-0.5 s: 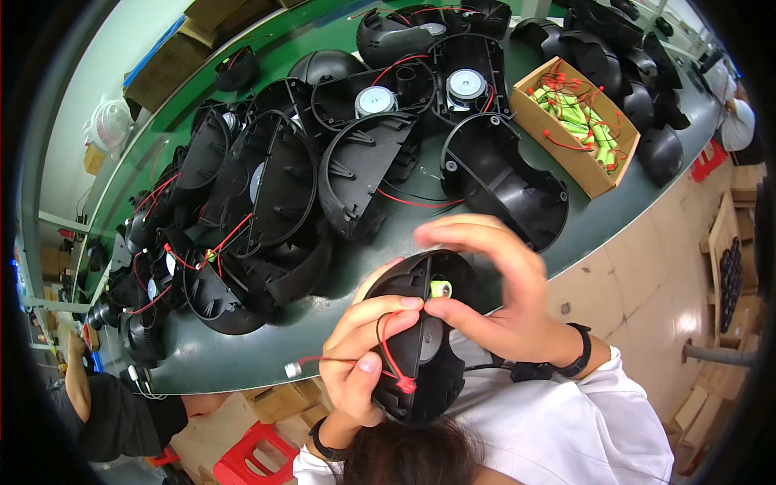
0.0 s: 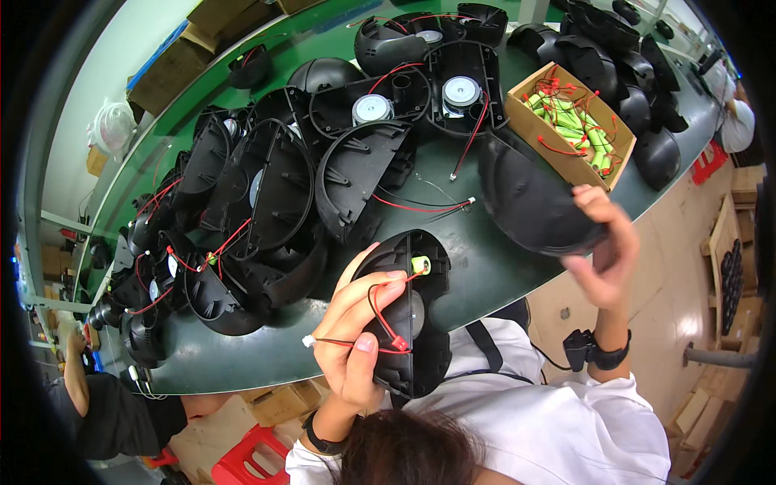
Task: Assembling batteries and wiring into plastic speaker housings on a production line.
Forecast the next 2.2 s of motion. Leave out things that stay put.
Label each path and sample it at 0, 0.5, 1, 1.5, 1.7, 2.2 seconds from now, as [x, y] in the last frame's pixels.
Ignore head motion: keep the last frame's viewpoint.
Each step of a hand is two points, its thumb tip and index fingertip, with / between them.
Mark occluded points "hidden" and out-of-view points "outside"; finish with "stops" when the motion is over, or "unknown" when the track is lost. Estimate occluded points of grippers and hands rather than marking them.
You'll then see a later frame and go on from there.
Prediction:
black speaker housing half with green battery and red wires: [406, 315] [423, 299] [426, 293] [429, 289] [428, 284] [435, 295]
black plastic housing cover half: [537, 200] [495, 293] [492, 299] [496, 293] [494, 285] [499, 298]
left hand: [374, 339]/[397, 283] [426, 326]/[452, 276] [433, 320]/[456, 267] [440, 318]/[459, 267] [441, 314]/[458, 264] [473, 368]/[438, 253]
right hand: [558, 261]/[572, 218] [500, 245]/[479, 214] [474, 282]/[458, 213] [478, 277]/[454, 209] [496, 265]/[453, 206] [525, 331]/[433, 213]

